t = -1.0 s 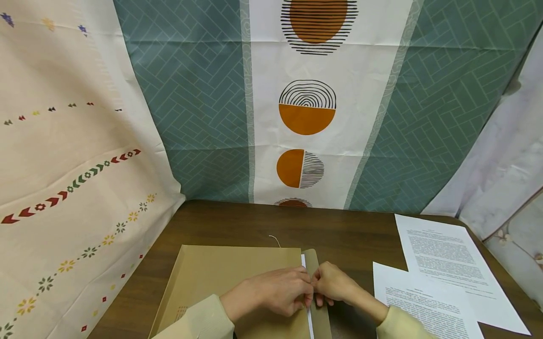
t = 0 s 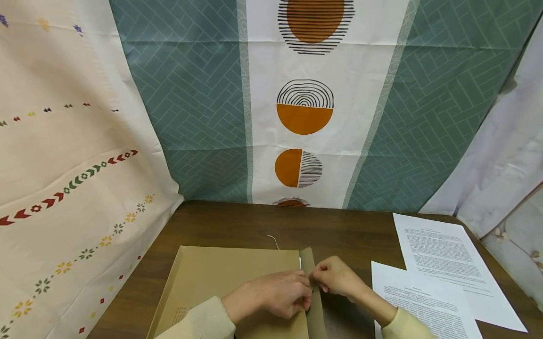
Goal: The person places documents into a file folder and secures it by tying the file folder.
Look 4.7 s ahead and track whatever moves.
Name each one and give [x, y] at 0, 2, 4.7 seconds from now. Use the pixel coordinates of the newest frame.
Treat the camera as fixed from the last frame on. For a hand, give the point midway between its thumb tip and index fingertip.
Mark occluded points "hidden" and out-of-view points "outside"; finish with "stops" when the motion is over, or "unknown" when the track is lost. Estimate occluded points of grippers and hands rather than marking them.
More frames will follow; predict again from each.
white printed sheet: [423, 307] [418, 303] [419, 290]
right hand: [312, 280] [412, 284] [443, 269]

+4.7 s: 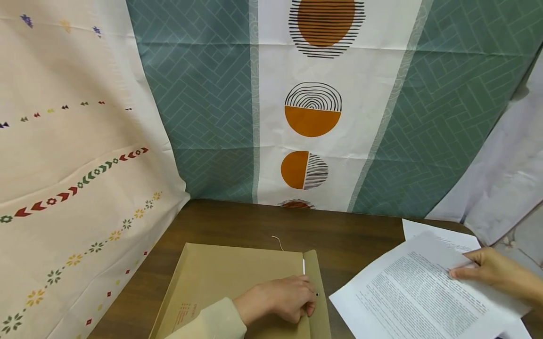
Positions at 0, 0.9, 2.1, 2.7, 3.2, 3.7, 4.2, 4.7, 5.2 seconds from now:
white printed sheet: [424, 295] [417, 252] [388, 268] [381, 284] [366, 287] [352, 291] [339, 294] [337, 294] [330, 296]
right hand: [449, 275] [461, 251] [424, 263] [416, 274] unknown

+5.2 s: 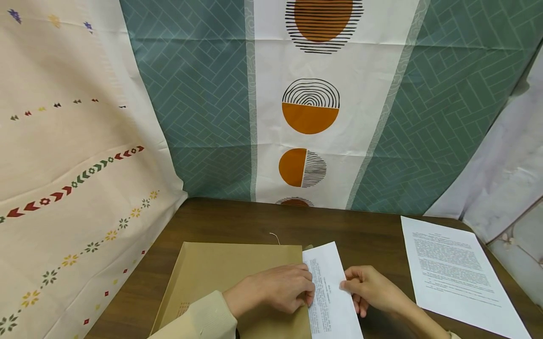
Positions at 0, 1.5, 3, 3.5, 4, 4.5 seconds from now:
white printed sheet: [327, 295] [315, 299] [307, 292] hidden hidden hidden
right hand: [338, 289] [314, 293] [309, 297] [321, 285] [349, 278] [390, 267]

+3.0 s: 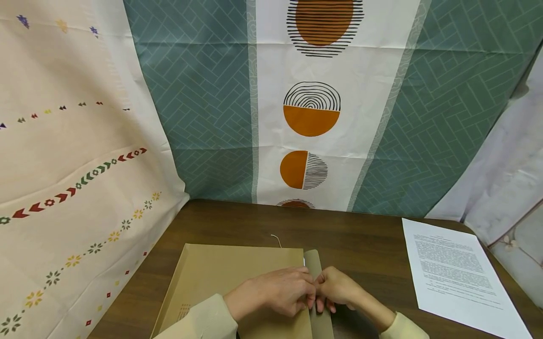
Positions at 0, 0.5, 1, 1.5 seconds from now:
right hand: [311, 298] [323, 287] [350, 280] [391, 268]

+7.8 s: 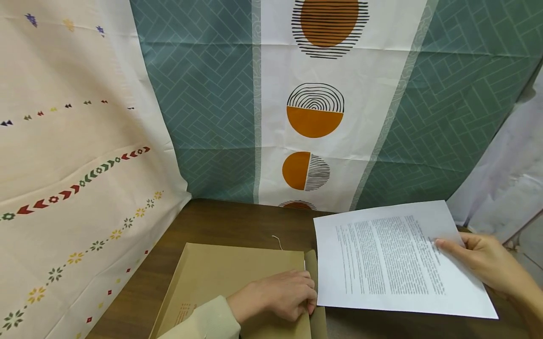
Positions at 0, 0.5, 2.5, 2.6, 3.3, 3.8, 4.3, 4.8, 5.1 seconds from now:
white printed sheet: [397, 259] [391, 275] [360, 298] [358, 298] [348, 297] [342, 297] [339, 297] [338, 298] [334, 298]
right hand: [435, 245] [428, 260] [399, 294] [397, 294] [376, 294] [363, 295] [357, 295] [366, 301] [357, 300]

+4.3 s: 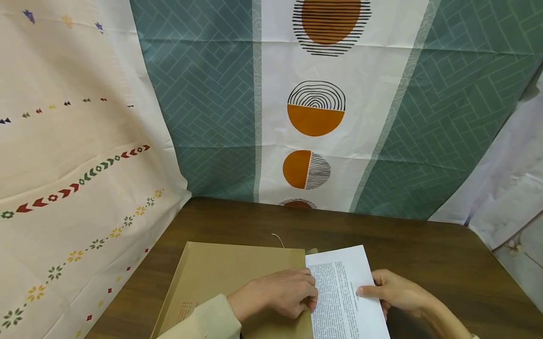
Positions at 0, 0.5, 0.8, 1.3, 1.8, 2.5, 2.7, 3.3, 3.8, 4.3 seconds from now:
white printed sheet: [339, 297] [339, 298] [335, 297] [329, 297] [326, 297] [322, 299] [322, 299] [318, 301] [315, 302] [312, 298]
right hand: [358, 294] [367, 300] [357, 299] [340, 295] [331, 296] [321, 297] [322, 300] [318, 298] [313, 300] [311, 301]

